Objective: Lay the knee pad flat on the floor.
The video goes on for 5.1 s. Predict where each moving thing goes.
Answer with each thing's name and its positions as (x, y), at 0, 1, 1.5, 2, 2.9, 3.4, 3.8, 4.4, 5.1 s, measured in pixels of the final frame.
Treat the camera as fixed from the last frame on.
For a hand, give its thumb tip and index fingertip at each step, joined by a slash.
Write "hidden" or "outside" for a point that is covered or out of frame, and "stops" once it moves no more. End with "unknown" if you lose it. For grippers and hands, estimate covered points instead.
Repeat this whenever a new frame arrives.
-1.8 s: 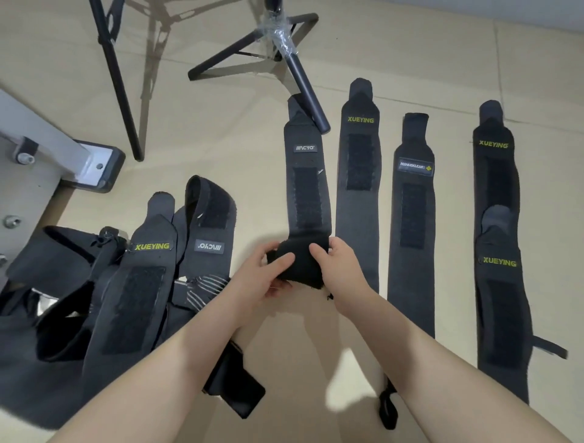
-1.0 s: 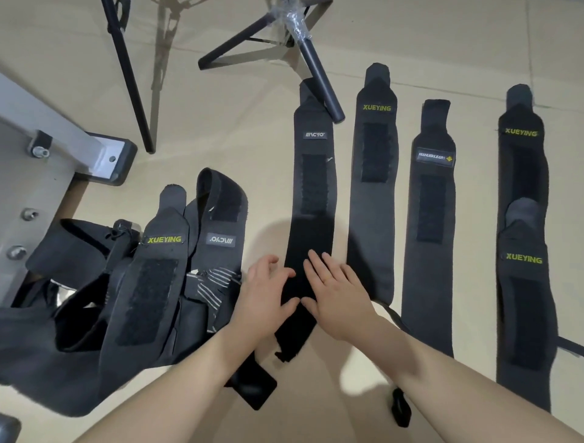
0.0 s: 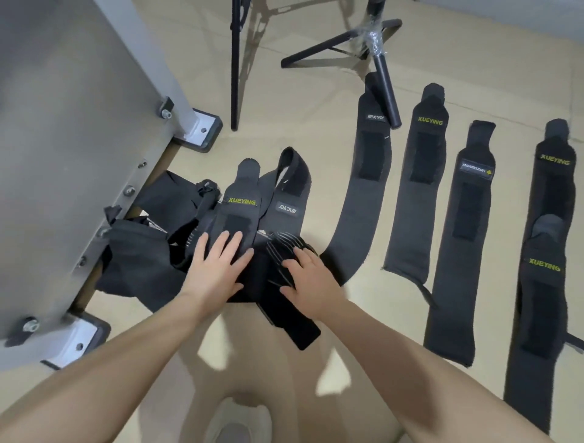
black wrap with gray edging and striped end: (287, 288) (307, 273) (322, 266) (334, 281) (416, 289) outside outside hidden outside
left hand: (236, 288)/(246, 247) (248, 302)/(252, 262) (345, 291)/(319, 205) (309, 212)/(340, 232) (370, 288)/(396, 292) outside outside unknown
right hand: (282, 281)/(285, 256) (345, 219)/(343, 231) (357, 199)/(340, 208) (378, 238)/(364, 226) (427, 222)/(407, 212) outside outside unknown

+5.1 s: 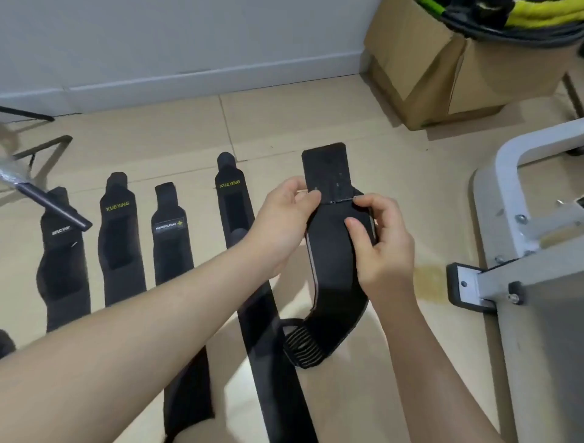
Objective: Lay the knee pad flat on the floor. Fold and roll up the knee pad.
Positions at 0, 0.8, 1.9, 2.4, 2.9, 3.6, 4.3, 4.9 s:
black wrap with gray edging and striped end: (336, 265) (324, 248) (305, 231) (246, 267) stops
left hand: (319, 189)/(329, 184) (274, 320)/(259, 262) (271, 322)/(259, 264) (251, 301)/(245, 259) outside outside outside outside
right hand: (347, 218)/(352, 200) (303, 268)/(318, 245) (302, 272)/(302, 255) (240, 315)/(247, 297) outside outside outside outside

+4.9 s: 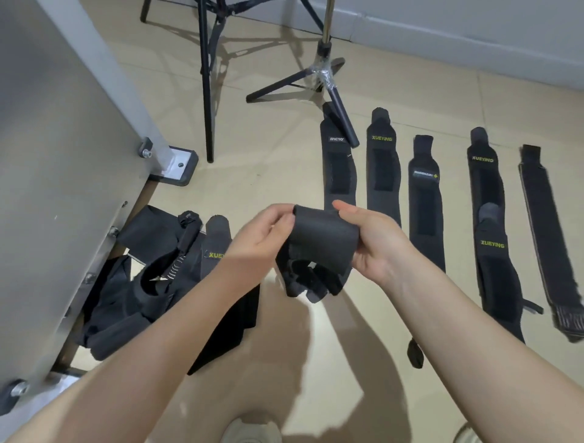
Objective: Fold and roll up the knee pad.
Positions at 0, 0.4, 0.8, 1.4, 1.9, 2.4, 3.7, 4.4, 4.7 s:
black JINCYO wrap: (319, 245) (337, 246) (344, 282) (352, 310) (345, 312) (358, 310) (345, 262) stops
left hand: (289, 214)/(299, 209) (329, 215)/(330, 203) (310, 254)/(336, 290) (348, 331)/(364, 286) (321, 275)/(342, 287) (359, 242)/(366, 229) (331, 196)/(322, 196) (335, 210)/(326, 184) (338, 210)/(330, 179)
right hand: (338, 211)/(329, 202) (375, 198)/(366, 186) (361, 279)/(356, 229) (378, 256)/(341, 284) (360, 292)/(342, 265) (365, 252)/(353, 238) (348, 192)/(351, 193) (349, 187)/(362, 188) (360, 251)/(362, 257)

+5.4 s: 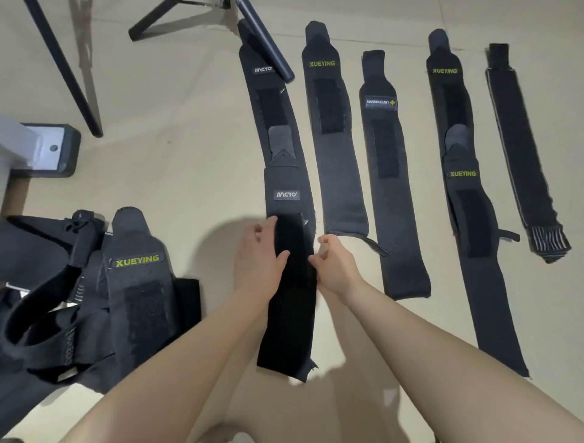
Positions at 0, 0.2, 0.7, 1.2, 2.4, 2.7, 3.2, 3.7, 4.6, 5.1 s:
black JINCYO wrap: (292, 256) (291, 253) (295, 249) (300, 266) (283, 280) stops
black XUEYING wrap: (146, 311) (146, 311) (146, 311) (146, 311) (173, 301) (246, 254) (223, 260) (335, 237) (372, 244) (350, 224)
left hand: (285, 247)/(270, 216) (293, 254)/(292, 231) (297, 258)/(293, 223) (288, 285)/(286, 238) (93, 305)/(110, 284) (108, 316)/(116, 297) (131, 249)/(176, 251) (273, 181)/(316, 179) (339, 175)/(344, 195) (330, 150)/(326, 150)
right hand: (314, 253)/(311, 246) (323, 260)/(324, 268) (299, 327)/(289, 311) (320, 353)/(325, 358) (144, 303)/(134, 302) (235, 244)/(225, 244) (208, 267)/(175, 225) (339, 204)/(306, 183) (373, 213)/(361, 195) (349, 138)/(351, 146)

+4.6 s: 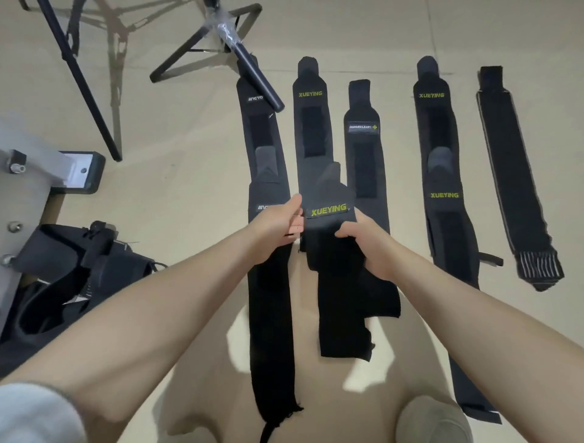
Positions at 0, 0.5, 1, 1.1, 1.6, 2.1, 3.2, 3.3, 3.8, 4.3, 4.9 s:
black XUEYING wrap: (338, 260) (324, 236) (327, 237) (327, 239) (327, 239) (330, 240) (322, 259) (322, 264) (323, 272) (323, 277) (316, 263)
left hand: (301, 196)/(303, 214) (304, 173)/(301, 172) (304, 171)/(307, 150) (301, 172)/(309, 152) (317, 187)/(307, 160) (295, 201)/(297, 190) (314, 242)/(321, 229) (325, 246)/(323, 231) (320, 291)/(317, 250) (315, 344)/(314, 265) (278, 312)/(292, 273)
right hand: (328, 231)/(324, 214) (321, 162)/(323, 170) (327, 149)/(333, 153) (325, 149)/(333, 154) (325, 146)/(333, 137) (356, 184)/(346, 183) (336, 306)/(342, 298) (334, 311)/(342, 297) (319, 346)/(315, 340) (343, 353)/(359, 377) (294, 307)/(306, 324)

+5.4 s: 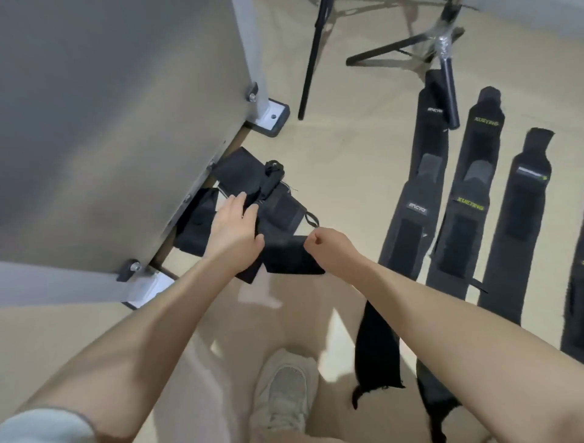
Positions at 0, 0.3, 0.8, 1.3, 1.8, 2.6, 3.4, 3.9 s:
black BOKEERSI wrap: (283, 254) (276, 247) (301, 248) (306, 257) (346, 268) (372, 243) (319, 269) (357, 260)
black wrap with gray zigzag and stripes: (248, 178) (247, 180) (255, 191) (255, 191) (286, 215) (279, 209) (257, 197) (257, 197)
left hand: (260, 229)/(252, 197) (248, 225)/(240, 212) (294, 281)/(315, 287) (293, 235)/(293, 224) (326, 257)/(311, 222) (300, 222)/(295, 214) (320, 288)/(323, 274) (320, 232)/(322, 249)
right hand: (315, 244)/(318, 253) (282, 234)/(285, 225) (300, 205)/(305, 200) (306, 240)/(323, 247) (344, 233)/(351, 211) (385, 204)/(387, 213) (338, 257)/(332, 237) (374, 257)/(379, 263)

